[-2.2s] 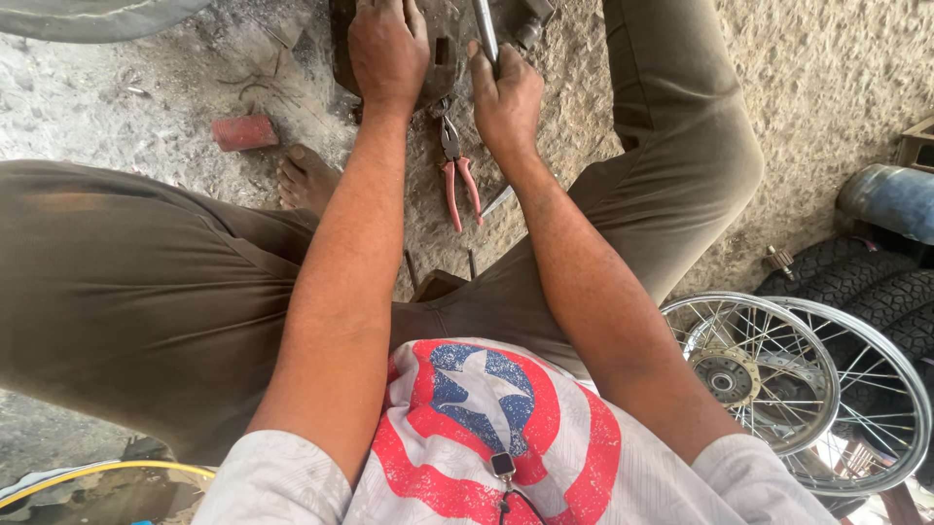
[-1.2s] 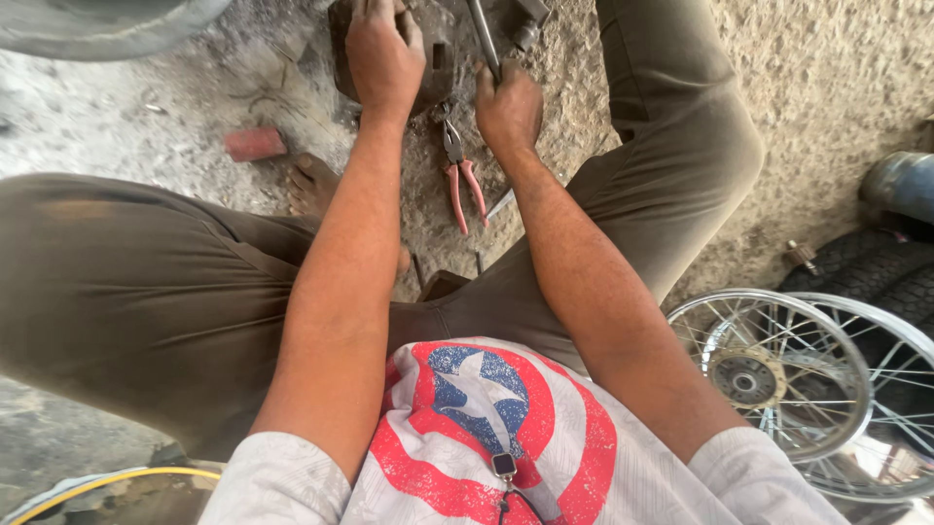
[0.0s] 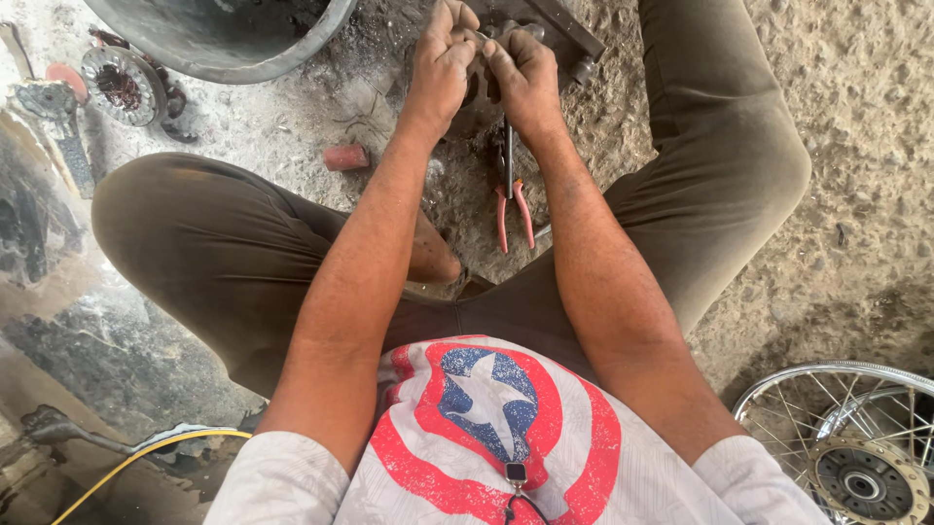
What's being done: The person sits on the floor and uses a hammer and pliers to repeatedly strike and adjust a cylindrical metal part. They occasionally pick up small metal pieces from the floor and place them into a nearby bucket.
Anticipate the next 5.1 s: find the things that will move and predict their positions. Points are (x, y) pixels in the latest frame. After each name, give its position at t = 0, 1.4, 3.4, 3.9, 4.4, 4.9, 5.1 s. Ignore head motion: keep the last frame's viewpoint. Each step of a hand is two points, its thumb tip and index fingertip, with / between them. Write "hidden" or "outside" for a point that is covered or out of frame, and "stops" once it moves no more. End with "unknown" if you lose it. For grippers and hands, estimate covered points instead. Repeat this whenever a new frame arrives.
left hand: (471, 40)/(478, 22) (427, 38)/(422, 31) unknown
right hand: (489, 44)/(492, 65) (498, 71)/(496, 68) (506, 95)/(511, 89) (515, 122)/(546, 119) (487, 142)/(506, 95) (499, 145)/(524, 107) (512, 137)/(533, 134)

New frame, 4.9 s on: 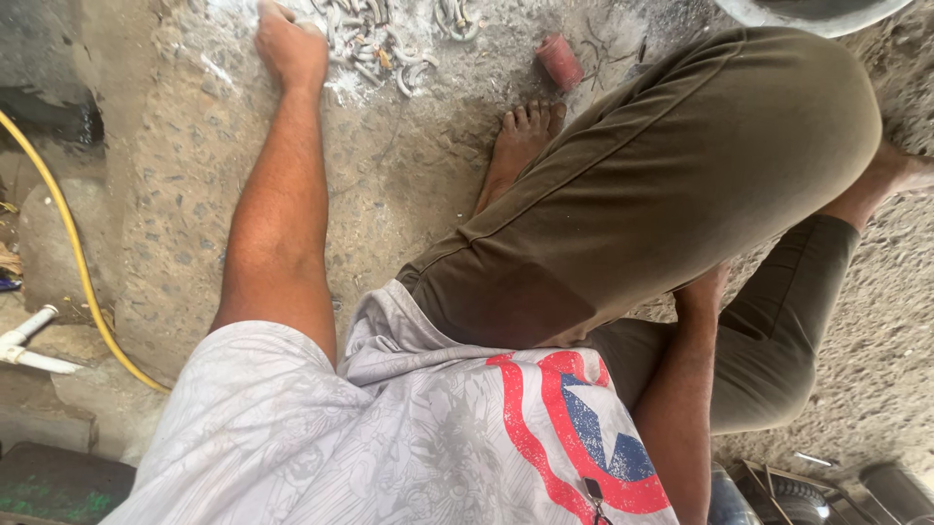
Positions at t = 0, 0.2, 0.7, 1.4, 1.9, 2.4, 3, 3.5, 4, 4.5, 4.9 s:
small metal pin: hidden hidden hidden (368, 47) outside outside outside outside outside outside outside
left hand: (298, 25)/(282, 5) (319, 22)/(321, 12) (354, 29)/(358, 17) (359, 61)/(360, 48) (526, 8)/outside outside outside outside outside (891, 170)/(870, 181) (920, 171)/(888, 186)
right hand: (679, 237)/(709, 230) (684, 238)/(687, 246) (683, 241)/(685, 260) (687, 232)/(687, 236) (695, 234)/(697, 228) (700, 226)/(708, 221) (673, 195)/(672, 198) (659, 190)/(658, 193) (683, 186)/(680, 190) (687, 190)/(685, 194) (600, 203)/(606, 192)

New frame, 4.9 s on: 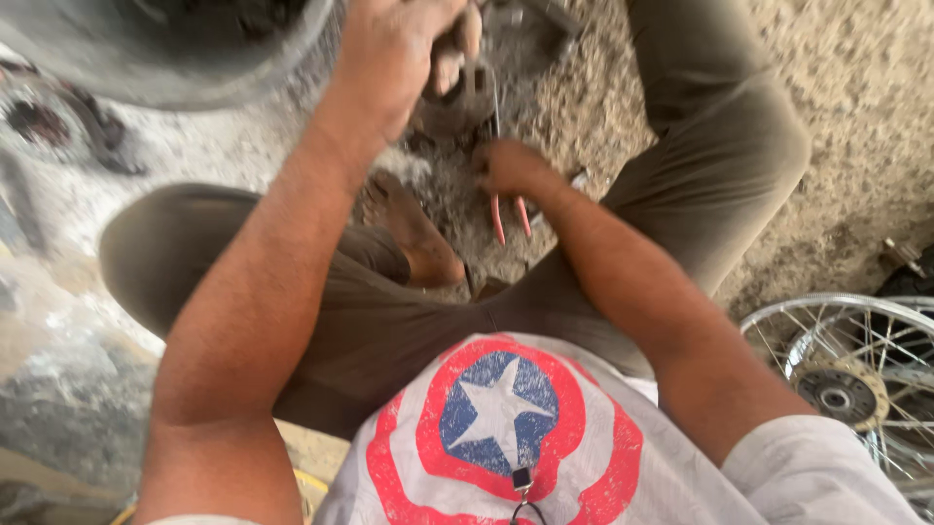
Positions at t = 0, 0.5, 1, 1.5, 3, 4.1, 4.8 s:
red-handled pliers: (505, 197) (511, 187) (507, 190) (502, 177) (550, 86) (494, 102) (490, 127)
small metal pin: (451, 7) (453, 18) hidden hidden (432, 4) (438, 9) (459, 15)
left hand: outside/(468, 33) outside/(464, 10) outside/(472, 19) outside (444, 15)/(444, 6) (454, 12)/(450, 12) outside/(483, 11)
right hand: (482, 179)/(480, 163) (506, 165)/(523, 158) (495, 165)/(509, 166) (505, 156)/(512, 149) (523, 119)/(520, 117) (493, 153)/(489, 142) (499, 169)/(506, 193)

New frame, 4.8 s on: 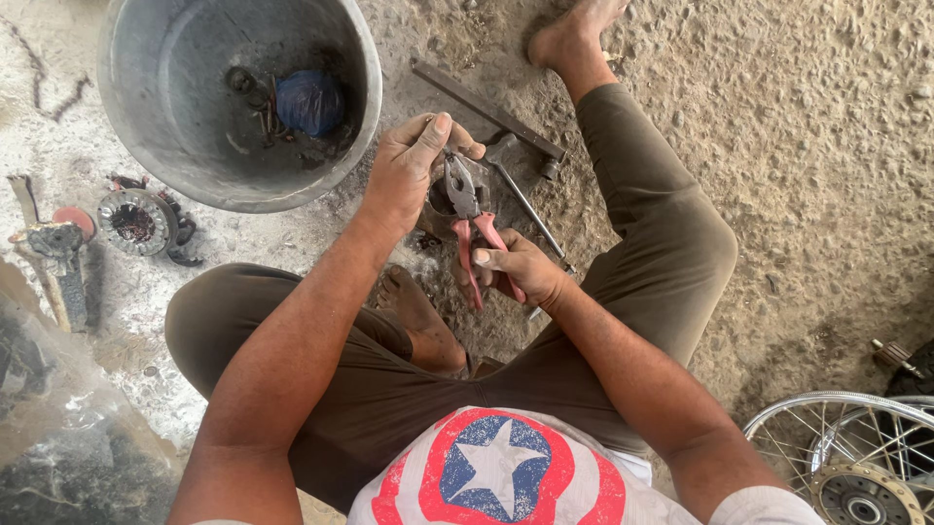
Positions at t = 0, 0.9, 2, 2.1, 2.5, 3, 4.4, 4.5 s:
red-handled pliers: (473, 223) (476, 219) (464, 207) (464, 207) (483, 200) (479, 202) (500, 190) (506, 189)
small metal pin: (445, 146) (445, 137) (420, 141) (418, 155) (445, 132) (448, 143) (483, 136) (498, 123)
left hand: (443, 121)/(462, 144) (449, 125)/(459, 132) (406, 103)/(406, 107) (359, 85)/(358, 84) (424, 113)/(441, 112) (448, 121)/(453, 133) (478, 161)/(471, 135) (503, 188)/(500, 180)
right hand: (480, 254)/(488, 275) (492, 250)/(480, 266) (464, 247)/(470, 254) (466, 248)/(480, 254) (475, 240)/(479, 245) (473, 241)/(476, 240) (490, 225)/(487, 229) (502, 228)/(493, 230)

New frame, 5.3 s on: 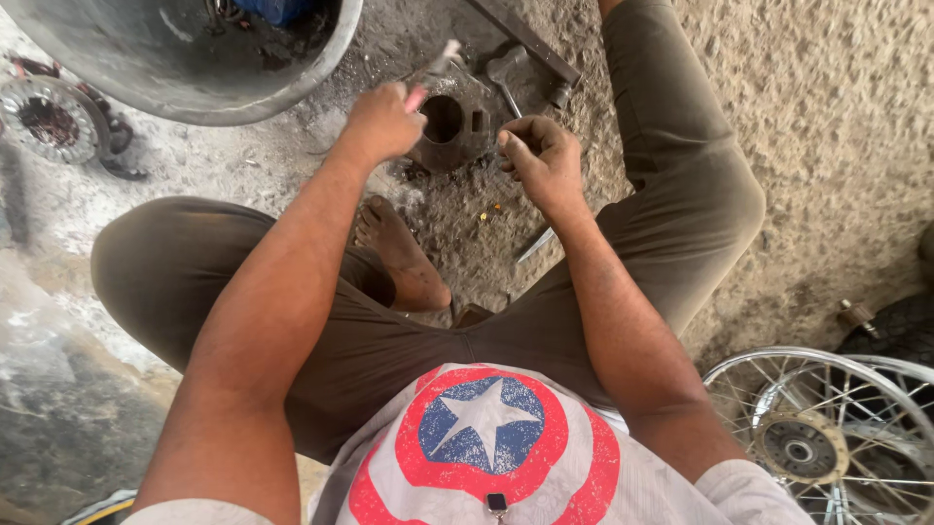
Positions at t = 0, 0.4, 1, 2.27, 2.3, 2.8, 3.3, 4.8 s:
hammer with steel handle: (512, 105) (515, 104) (518, 88) (494, 85) (509, 79) (483, 115) (530, 78) (469, 89)
red-handled pliers: (420, 92) (398, 85) (398, 85) (399, 83) (399, 83) (400, 82) (448, 97) (381, 97)
small metal pin: (454, 52) (425, 56) (426, 57) (424, 56) (425, 57) (424, 57) (494, 72) hidden
left hand: (414, 124)/(407, 114) (388, 111)/(378, 96) (387, 119)/(374, 83) (401, 87)/(388, 96) (401, 88)/(388, 97) (402, 100)/(390, 102) (424, 121)/(429, 104) (375, 124)/(368, 98)
right hand: (506, 133)/(506, 133) (518, 121)/(534, 102) (518, 104)/(526, 103) (484, 103)/(485, 121) (490, 103)/(491, 121) (468, 127)/(471, 143) (494, 90)/(500, 88) (471, 111)/(475, 133)

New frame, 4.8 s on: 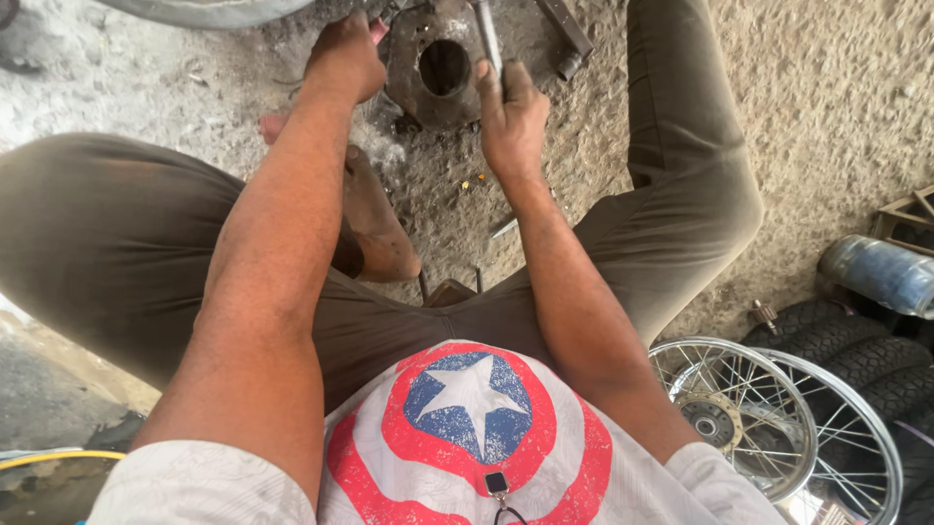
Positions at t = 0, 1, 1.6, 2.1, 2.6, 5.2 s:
hammer with steel handle: (490, 44) (501, 38) (463, 68) (463, 73) (466, 70) (534, 82)
left hand: (368, 61)/(362, 27) (368, 59)/(356, 14) (374, 48)/(363, 25) (380, 41)/(362, 20) (387, 32)/(369, 15) (368, 35)/(367, 11)
right hand: (486, 70)/(484, 95) (486, 69)/(477, 91) (460, 87)/(459, 109) stops

